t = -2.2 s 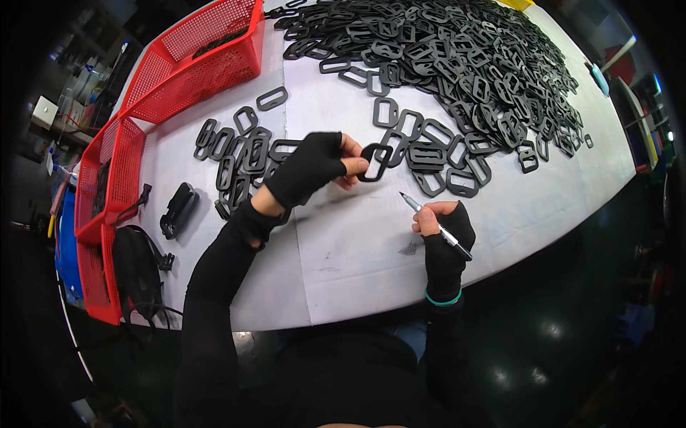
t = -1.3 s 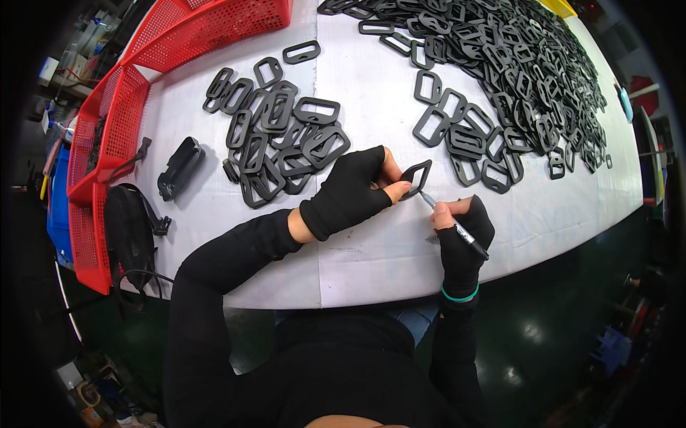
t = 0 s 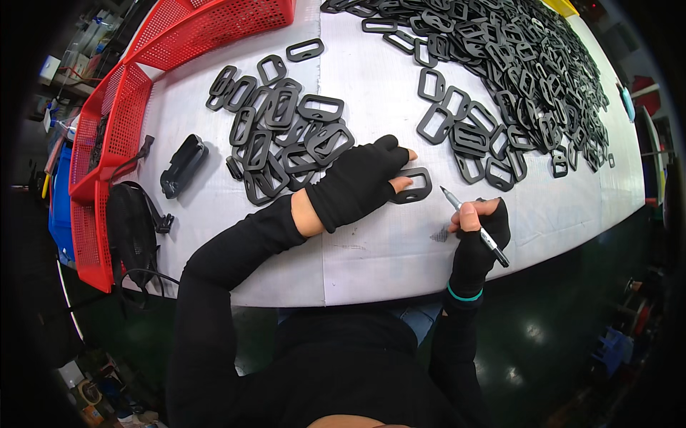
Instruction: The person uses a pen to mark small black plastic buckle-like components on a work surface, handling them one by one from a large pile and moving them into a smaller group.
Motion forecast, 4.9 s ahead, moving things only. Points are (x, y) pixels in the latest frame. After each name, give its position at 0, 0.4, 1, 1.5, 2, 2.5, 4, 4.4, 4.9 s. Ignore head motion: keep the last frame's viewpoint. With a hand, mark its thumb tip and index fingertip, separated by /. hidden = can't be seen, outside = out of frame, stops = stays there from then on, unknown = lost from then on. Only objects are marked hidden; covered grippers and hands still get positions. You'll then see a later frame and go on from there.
silver and black marker pen: (474, 226) (479, 228) (477, 227) (453, 224) (446, 220) (445, 220) (447, 224) (476, 239) (474, 233)
black plastic buckle: (411, 185) (413, 185) (397, 181) (412, 170) (400, 177) (405, 176) (418, 175) (404, 180) (393, 175)
left hand: (408, 185)/(410, 162) (398, 193)/(396, 178) (389, 173)/(402, 152) (408, 177)/(409, 166) (406, 168)/(401, 161) (409, 174)/(404, 167) (409, 183)/(396, 177) (400, 169)/(408, 159) (386, 167)/(392, 141)
right hand: (466, 203)/(470, 210) (473, 205)/(476, 211) (470, 205)/(474, 211) (439, 207)/(446, 211) (431, 206)/(437, 208) (429, 206)/(435, 208) (432, 207)/(440, 211) (468, 221)/(474, 225) (468, 215)/(473, 221)

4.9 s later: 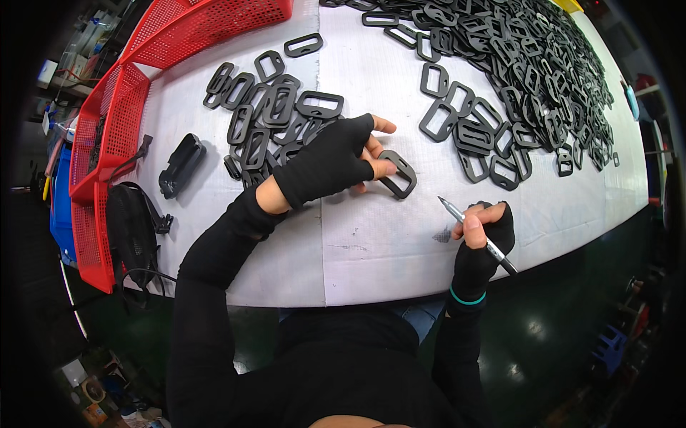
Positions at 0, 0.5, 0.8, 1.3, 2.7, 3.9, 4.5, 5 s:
silver and black marker pen: (477, 234) (460, 226) (457, 224) (456, 224) (452, 238) (463, 229) (456, 228) (454, 228)
black plastic buckle: (394, 173) (416, 178) (416, 177) (415, 177) (303, 129) (288, 128) stops
black plastic buckle: (437, 120) (437, 120) (437, 120) (437, 120) (437, 120) (432, 132) (419, 176) (418, 177)
left hand: (387, 166)/(393, 139) (411, 180)/(421, 148) (412, 178)/(420, 146) (411, 179)/(420, 147) (308, 109)/(311, 100) (432, 133)/(423, 134) (413, 185)/(403, 182) (412, 185)/(400, 183)
right hand: (471, 216)/(477, 221) (445, 206)/(453, 211) (441, 206)/(448, 211) (439, 206)/(447, 211) (433, 219)/(442, 223) (447, 206)/(455, 212) (442, 208)/(449, 213) (437, 210)/(445, 213)

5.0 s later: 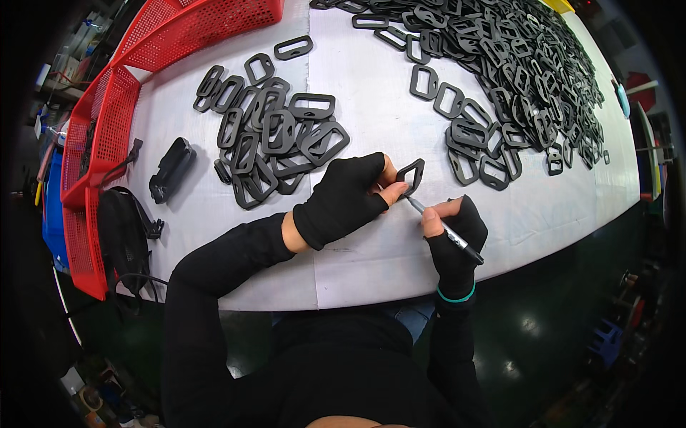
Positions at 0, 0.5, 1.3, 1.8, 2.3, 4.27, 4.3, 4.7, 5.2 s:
black plastic buckle: (408, 179) (408, 179) (417, 198) (416, 202) (409, 186) (408, 178) (408, 178) (416, 194) (416, 204)
left hand: (402, 187)/(390, 185) (403, 187)/(391, 184) (390, 213)/(400, 200) (386, 217)/(399, 204) (398, 201)/(388, 194) (403, 186)/(389, 183) (402, 186)/(390, 183) (393, 205)/(393, 196) (385, 217)/(396, 206)

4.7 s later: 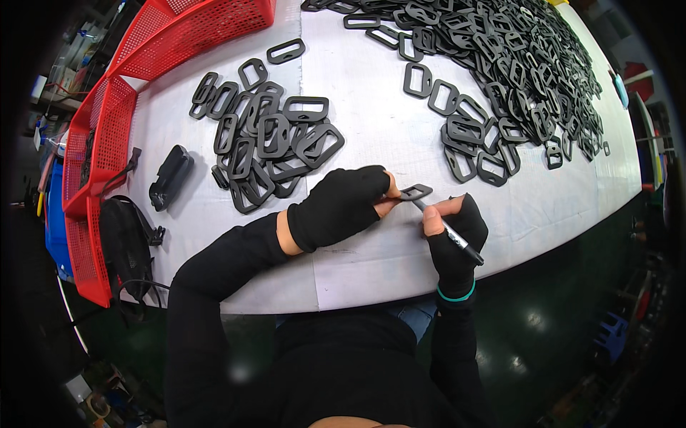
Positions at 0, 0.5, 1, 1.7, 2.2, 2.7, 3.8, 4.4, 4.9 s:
black plastic buckle: (414, 193) (414, 202) (412, 188) (310, 183) stops
black plastic buckle: (417, 80) (417, 80) (417, 80) (419, 80) (419, 96) (425, 102) (407, 186) (411, 192) (418, 203)
left hand: (391, 205)/(390, 196) (382, 217)/(393, 206) (389, 202)/(388, 191) (426, 85)/(406, 73) (421, 111)/(403, 80) (411, 106)/(405, 103) (398, 202)/(386, 197) (397, 209)/(391, 202) (393, 220)/(395, 211)

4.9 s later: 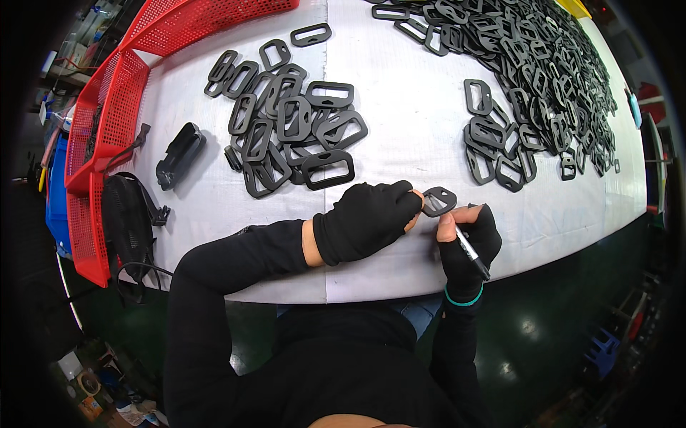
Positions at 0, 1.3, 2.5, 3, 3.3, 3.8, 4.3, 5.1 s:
silver and black marker pen: (463, 240) (482, 239) (464, 229) (467, 232) (466, 235) (467, 236) (476, 239) (475, 234)
black plastic buckle: (437, 201) (419, 193) (427, 179) (435, 188) (439, 200) (440, 200) (419, 164) hidden
left hand: (410, 216)/(412, 207) (411, 197)/(408, 175) (416, 193)/(407, 186) (417, 205)/(412, 196) (411, 216)/(414, 207) (411, 218)/(416, 207) (405, 179)/(396, 170) (441, 56)/(440, 29)
right hand: (443, 215)/(454, 218) (473, 216)/(480, 221) (449, 208)/(457, 212) (451, 211)/(459, 215) (448, 210)/(457, 214) (449, 211)/(459, 215) (463, 217)/(471, 224) (464, 209)/(469, 216)

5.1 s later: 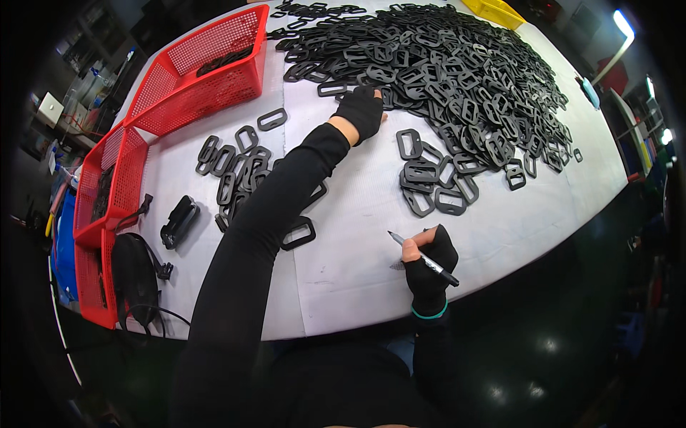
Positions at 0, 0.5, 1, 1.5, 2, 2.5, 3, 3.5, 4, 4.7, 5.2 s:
black plastic buckle: (379, 101) (352, 103) (376, 210) (377, 218) (378, 218) (388, 230) (369, 229) (372, 236) (376, 215) (378, 219) (388, 230)
left hand: (383, 117)/(379, 93) (343, 91)/(342, 85) (369, 215)/(363, 215) (372, 232)/(364, 227) (372, 233)/(364, 228) (372, 246)/(370, 238) (362, 258)/(341, 254) (362, 236)/(370, 219) (368, 225)/(363, 221) (372, 231)/(366, 226) (372, 248)/(373, 237)

